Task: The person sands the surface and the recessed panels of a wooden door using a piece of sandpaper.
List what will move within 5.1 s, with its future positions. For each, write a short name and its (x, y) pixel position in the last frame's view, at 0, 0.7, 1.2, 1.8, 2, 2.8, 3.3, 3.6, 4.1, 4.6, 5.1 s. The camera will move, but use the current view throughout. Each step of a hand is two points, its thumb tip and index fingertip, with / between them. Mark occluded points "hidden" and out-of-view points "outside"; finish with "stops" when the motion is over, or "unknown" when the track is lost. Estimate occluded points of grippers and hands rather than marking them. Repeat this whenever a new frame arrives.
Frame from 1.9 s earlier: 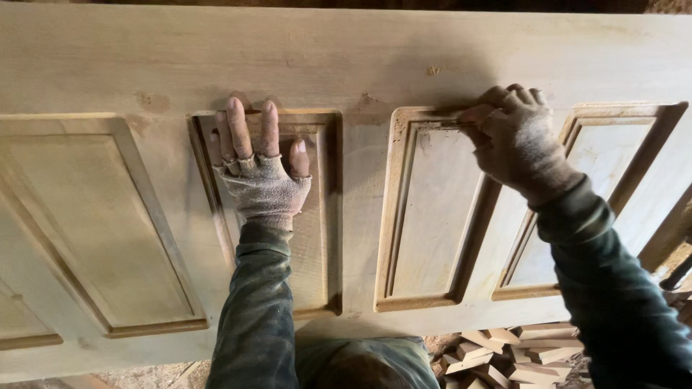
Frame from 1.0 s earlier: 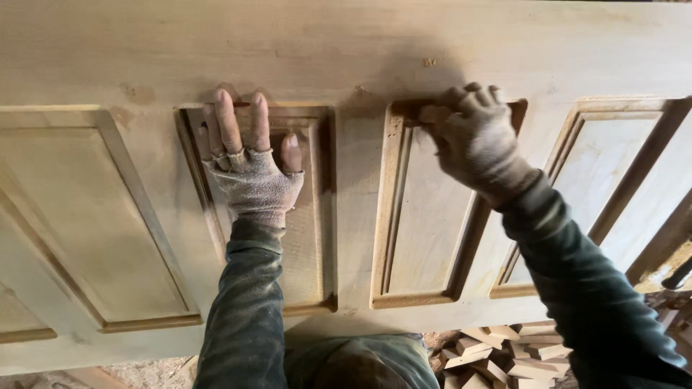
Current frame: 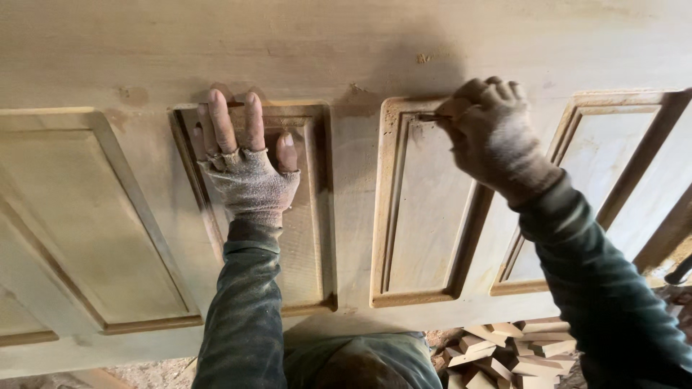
dark reddish-brown sandpaper piece: (438, 116) (425, 111) (481, 111) (592, 154) (544, 217) (570, 234) (450, 288) (470, 296) (417, 251) (435, 182) (420, 159)
left hand: (284, 135)/(251, 98) (281, 134)/(250, 99) (282, 134)/(252, 99) (285, 134)/(253, 100) (290, 132)/(264, 105) (509, 229)/(509, 192) (475, 288)/(471, 265) (466, 283)/(448, 252) (282, 143)/(242, 124) (272, 141)/(238, 119) (269, 138)/(236, 116)
right hand: (439, 118)/(446, 113) (450, 112)/(435, 112) (503, 113)/(492, 118) (574, 138)/(612, 130) (531, 219)/(555, 207) (553, 238)/(599, 234) (451, 285)/(434, 274) (466, 308)/(491, 289) (411, 262)/(415, 250) (419, 201)/(422, 181) (403, 181)/(408, 162)

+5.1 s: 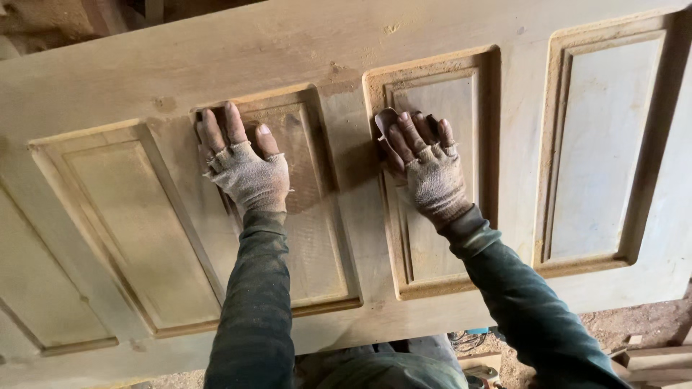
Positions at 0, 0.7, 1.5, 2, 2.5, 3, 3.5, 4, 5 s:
dark reddish-brown sandpaper piece: (400, 125) (399, 101) (408, 102) (421, 140) (421, 132) (407, 95) (411, 102) (405, 179) (337, 107)
left hand: (261, 123)/(229, 103) (259, 125)/(228, 104) (260, 125)/(227, 103) (261, 124)/(226, 102) (258, 125)/(226, 101) (259, 124)/(226, 101) (260, 124)/(226, 101) (258, 124)/(224, 100) (244, 129)/(217, 100)
right hand: (391, 151)/(388, 129) (393, 130)/(382, 102) (402, 130)/(392, 105) (413, 174)/(406, 143) (406, 160)/(403, 130) (393, 129)/(382, 95) (403, 131)/(392, 104) (389, 211)/(381, 183) (333, 142)/(315, 108)

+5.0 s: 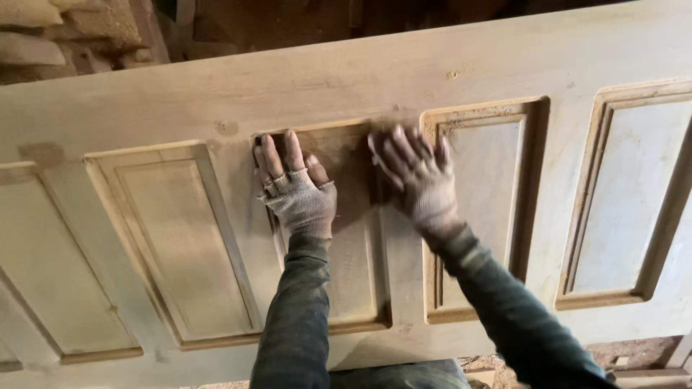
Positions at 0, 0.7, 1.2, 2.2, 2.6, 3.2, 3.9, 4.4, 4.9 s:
dark reddish-brown sandpaper piece: (396, 143) (389, 106) (394, 82) (410, 203) (404, 167) (410, 256) (410, 180) (403, 148) (392, 110)
left hand: (309, 159)/(291, 131) (309, 156)/(288, 129) (308, 154)/(287, 131) (314, 157)/(294, 133) (307, 158)/(286, 133) (408, 277)/(410, 241) (429, 196)/(434, 173) (413, 174)/(417, 143) (406, 127)/(417, 93)
right hand: (385, 173)/(377, 142) (372, 135)/(362, 105) (377, 112)/(367, 82) (403, 226)/(394, 199) (405, 204)/(386, 165) (384, 267)/(377, 257) (572, 143)/(612, 105) (574, 141)/(610, 100) (570, 146)/(609, 104)

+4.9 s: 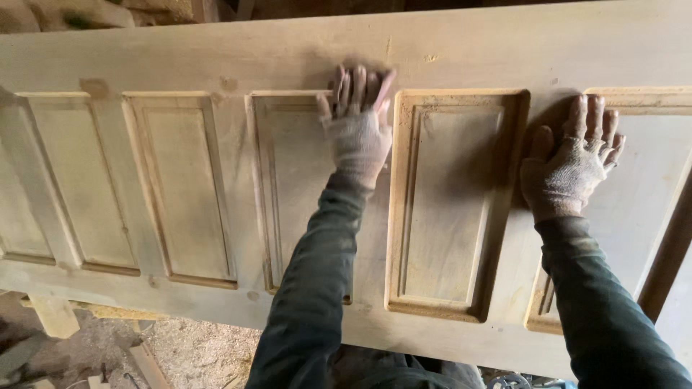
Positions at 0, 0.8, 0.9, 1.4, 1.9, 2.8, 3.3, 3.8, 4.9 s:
dark reddish-brown sandpaper piece: (368, 84) (377, 91) (379, 72) (376, 99) (369, 131) (379, 88) (373, 115) (380, 141) (205, 76)
left hand: (383, 104)/(389, 69) (392, 110)/(400, 79) (398, 94)/(403, 55) (384, 116)/(396, 86) (379, 151)/(390, 123) (388, 108)/(401, 80) (379, 137)/(394, 108) (386, 156)/(399, 131) (222, 92)/(210, 53)

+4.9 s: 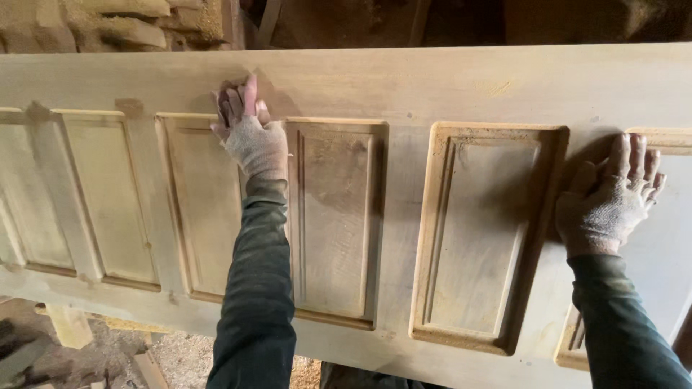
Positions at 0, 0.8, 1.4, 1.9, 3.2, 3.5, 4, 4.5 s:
dark reddish-brown sandpaper piece: (244, 97) (374, 232) (392, 142) (362, 359) (410, 335) (418, 194) (417, 296) (425, 261)
left hand: (259, 112)/(252, 76) (383, 250)/(380, 227) (403, 159)/(408, 131) (367, 368)/(379, 348) (298, 149)/(266, 130) (298, 149)/(262, 125) (298, 149)/(265, 125) (299, 152)/(267, 128)
right hand: (586, 178)/(623, 137) (588, 176)/(623, 137) (592, 177)/(626, 141) (598, 181)/(629, 147) (371, 331)/(387, 320) (377, 194)/(391, 180) (384, 291)/(401, 283) (385, 263)/(407, 252)

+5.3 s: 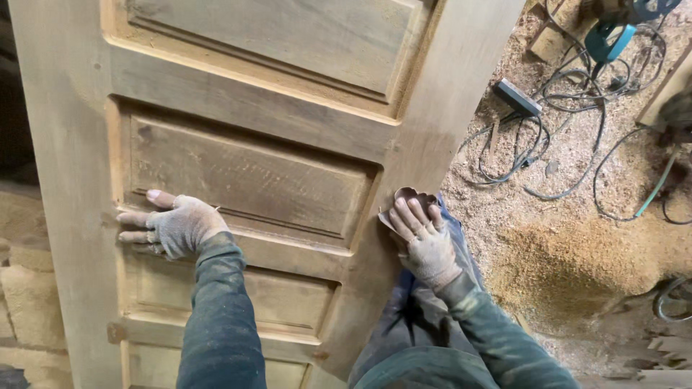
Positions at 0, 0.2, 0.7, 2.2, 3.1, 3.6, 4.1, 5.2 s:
dark reddish-brown sandpaper piece: (409, 205) (408, 114) (399, 121) (403, 137) (405, 142) (401, 155) (403, 118) (402, 125)
right hand: (402, 238)/(390, 212) (384, 142)/(383, 116) (376, 150)/(376, 124) (377, 157)/(382, 135) (379, 165)/(385, 141) (384, 180)/(385, 151) (372, 146)/(386, 121) (371, 151)/(386, 127)

